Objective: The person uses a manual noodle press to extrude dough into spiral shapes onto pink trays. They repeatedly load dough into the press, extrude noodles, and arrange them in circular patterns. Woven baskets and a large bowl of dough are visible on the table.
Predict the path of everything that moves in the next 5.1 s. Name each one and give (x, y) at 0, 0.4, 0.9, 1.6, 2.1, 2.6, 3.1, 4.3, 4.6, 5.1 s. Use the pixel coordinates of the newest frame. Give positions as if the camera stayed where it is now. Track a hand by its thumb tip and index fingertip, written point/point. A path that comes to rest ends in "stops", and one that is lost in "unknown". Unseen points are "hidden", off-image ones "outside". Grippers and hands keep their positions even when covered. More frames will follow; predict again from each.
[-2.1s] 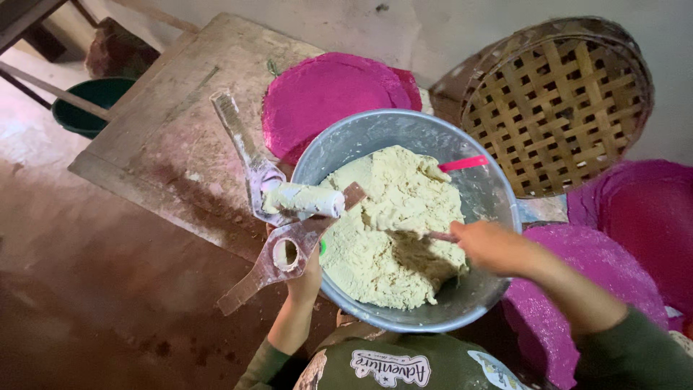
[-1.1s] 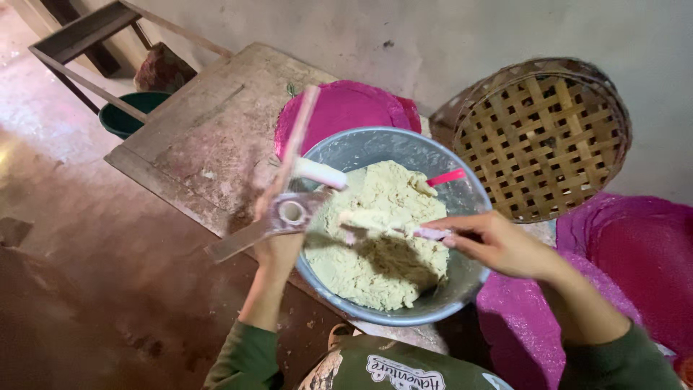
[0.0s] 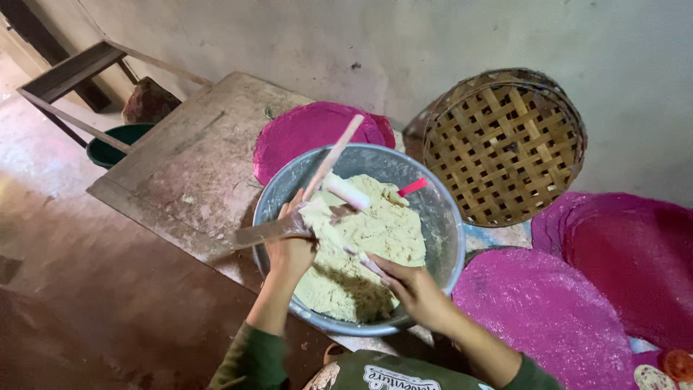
wooden noodle press: (309, 211) (307, 207) (331, 245) (315, 230) (319, 235) (314, 219) (304, 206) (559, 345) (602, 360) (583, 382)
flat wooden spatula: (352, 251) (360, 251) (363, 263) (366, 238) (367, 242) (329, 210) (343, 233) (357, 259) stops
left hand: (323, 223)/(302, 190) (317, 225)/(285, 185) (343, 265)/(337, 224) (331, 246)/(319, 207) (339, 249)/(318, 202) (323, 224)/(312, 207) (319, 220)/(272, 174) (538, 378)/(564, 347) (576, 370)/(597, 312) (508, 308)/(520, 294)
right hand: (384, 279)/(370, 251) (394, 274)/(376, 250) (394, 269)/(386, 260) (427, 249)/(408, 238) (418, 257)/(393, 232) (364, 243)/(354, 218) (369, 261)/(357, 241) (597, 384)/(618, 333) outside outside

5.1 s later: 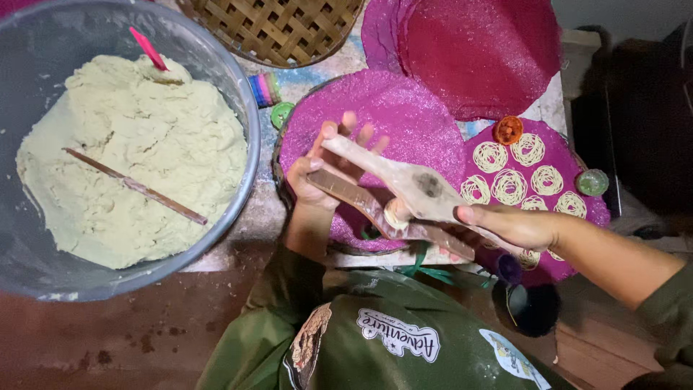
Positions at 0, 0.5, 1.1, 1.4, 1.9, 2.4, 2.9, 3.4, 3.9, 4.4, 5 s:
wooden noodle press: (409, 200) (400, 193) (398, 174) (401, 169) (428, 162) (454, 168) (453, 171) (459, 172) (403, 196) (443, 165) (381, 191)
large grey basin of dough: (108, 149) (108, 149) (108, 149) (108, 149) (108, 149) (108, 149) (108, 149) (108, 149) (108, 149) (86, 150) (62, 144)
left hand: (318, 164)/(327, 142) (308, 149)/(319, 139) (306, 120)/(321, 115) (345, 140)/(368, 161) (326, 224)/(334, 189) (337, 207)/(343, 190) (348, 204)/(358, 184) (310, 210)/(277, 175) (290, 178)/(267, 148) (218, 216)/(231, 210) (233, 167)/(303, 131)
right hand: (464, 209)/(443, 224) (447, 208)/(449, 244) (445, 190)/(447, 220) (449, 188)/(440, 214) (469, 190)/(446, 210) (502, 209)/(454, 206) (498, 209)/(449, 208) (502, 210)/(455, 207) (462, 218)/(425, 241) (498, 200)/(438, 192) (430, 204)/(407, 236)

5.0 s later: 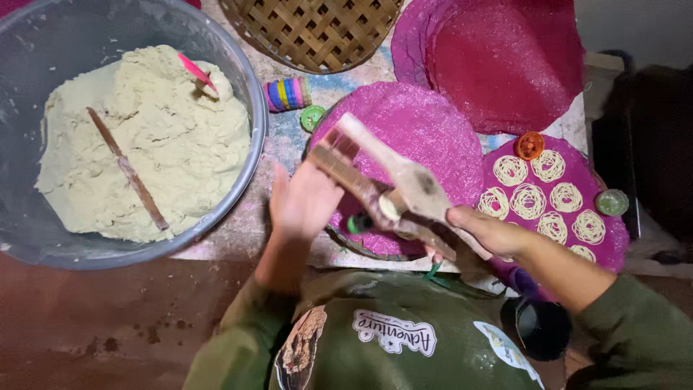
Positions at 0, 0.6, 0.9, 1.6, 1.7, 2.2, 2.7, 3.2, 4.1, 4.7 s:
wooden noodle press: (405, 195) (367, 183) (380, 171) (386, 167) (389, 166) (388, 162) (350, 145) (352, 138) (386, 110) (363, 89)
left hand: (273, 160)/(338, 131) (284, 144)/(294, 137) (296, 132)/(309, 127) (335, 138)/(356, 152) (340, 151)/(361, 158) (312, 145)/(335, 124) (252, 99)/(275, 112) (257, 90)/(280, 104) (328, 147)/(312, 124) (273, 33)/(299, 54)
right hand: (454, 209)/(427, 241) (404, 196)/(415, 222) (417, 188)/(428, 208) (424, 185)/(423, 197) (424, 186)/(428, 199) (428, 179)/(418, 186) (382, 154)/(384, 172) (383, 146)/(392, 170) (416, 130)/(409, 132) (392, 104)/(400, 117)

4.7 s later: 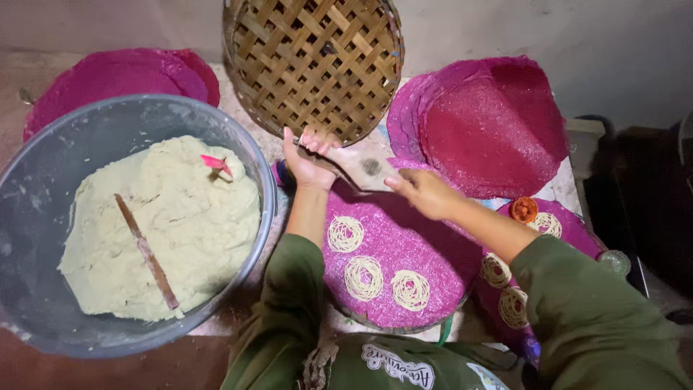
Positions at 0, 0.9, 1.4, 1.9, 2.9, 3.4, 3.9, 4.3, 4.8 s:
wooden noodle press: (362, 168) (376, 155) (390, 141) (331, 226) (81, 257) (7, 251) outside outside (81, 242)
flat wooden spatula: (146, 251) (146, 251) (146, 251) (146, 251) (134, 222) (128, 207) (116, 243) (104, 280) (38, 251)
left hand: (281, 126)/(304, 142) (304, 123)/(331, 123) (351, 151)/(341, 135) (376, 232)/(378, 216) (122, 287)/(132, 271) (46, 268)/(18, 252) (40, 267)/(21, 260) (13, 253)/outside (102, 256)/(72, 219)
right hand: (389, 181)/(398, 189) (409, 166)/(423, 182) (418, 160)/(423, 176) (395, 262)/(404, 212) (117, 187)/(61, 179) (194, 202)/(195, 193) (163, 257)/(152, 249) (187, 259)/(176, 255) (147, 219)/(154, 217)

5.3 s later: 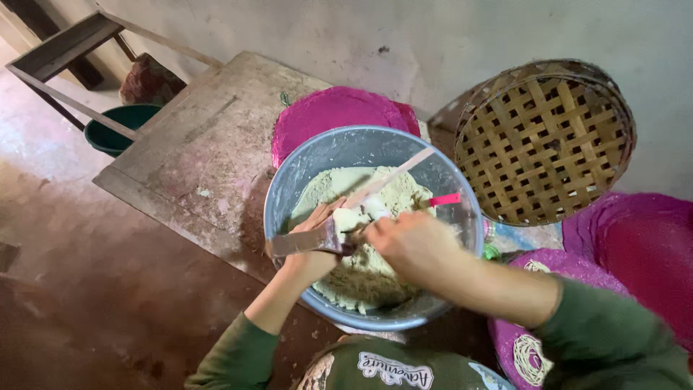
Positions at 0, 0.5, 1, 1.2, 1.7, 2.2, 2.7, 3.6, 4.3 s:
wooden noodle press: (344, 222) (340, 221) (343, 222) (331, 219) (336, 221) (308, 198) (308, 182) (432, 327) (599, 373)
flat wooden spatula: (360, 233) (370, 228) (357, 236) (371, 236) (363, 234) (356, 232) (350, 230) (351, 259) (351, 259)
round tray with pink mesh liner: (568, 323) (568, 323) (568, 323) (568, 323) (568, 323) (568, 323) (568, 323) (568, 323) (563, 340)
left hand: (348, 235)/(345, 197) (352, 236)/(352, 209) (355, 236)/(347, 197) (334, 225)/(330, 209) (354, 229)/(358, 196) (322, 209)/(313, 180) (312, 199)/(283, 166) (428, 335)/(427, 310) (532, 294)/(531, 270)
right hand: (396, 245)/(383, 233) (415, 234)/(403, 224) (394, 253)/(383, 232) (419, 248)/(406, 236) (375, 240)/(369, 226) (369, 242)/(349, 212) (375, 256)/(365, 231) (494, 370)/(501, 362) outside

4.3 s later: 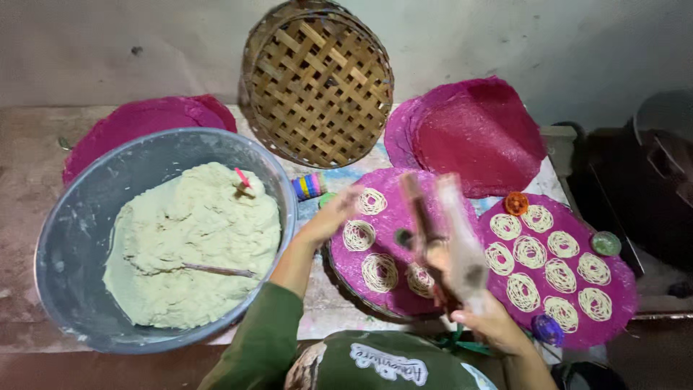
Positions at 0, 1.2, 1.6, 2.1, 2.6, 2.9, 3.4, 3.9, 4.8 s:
wooden noodle press: (446, 251) (452, 262) (416, 258) (389, 246) (381, 235) (376, 241) (384, 229) (404, 230) (410, 213)
left hand: (364, 219)/(360, 199) (341, 268)/(329, 251) (340, 246)/(315, 217) (323, 202)/(332, 191) (311, 194)/(323, 193) (307, 203)/(317, 199) (341, 212)/(362, 229) (346, 213)/(351, 205) (342, 170)/(359, 182)
right hand: (456, 313)/(456, 294) (464, 318)/(464, 318) (455, 290)/(423, 290) (429, 248)/(426, 290) (410, 247)/(426, 273) (407, 252)/(421, 284) (414, 245)/(414, 252) (438, 242)/(432, 275) (440, 222)/(439, 238)

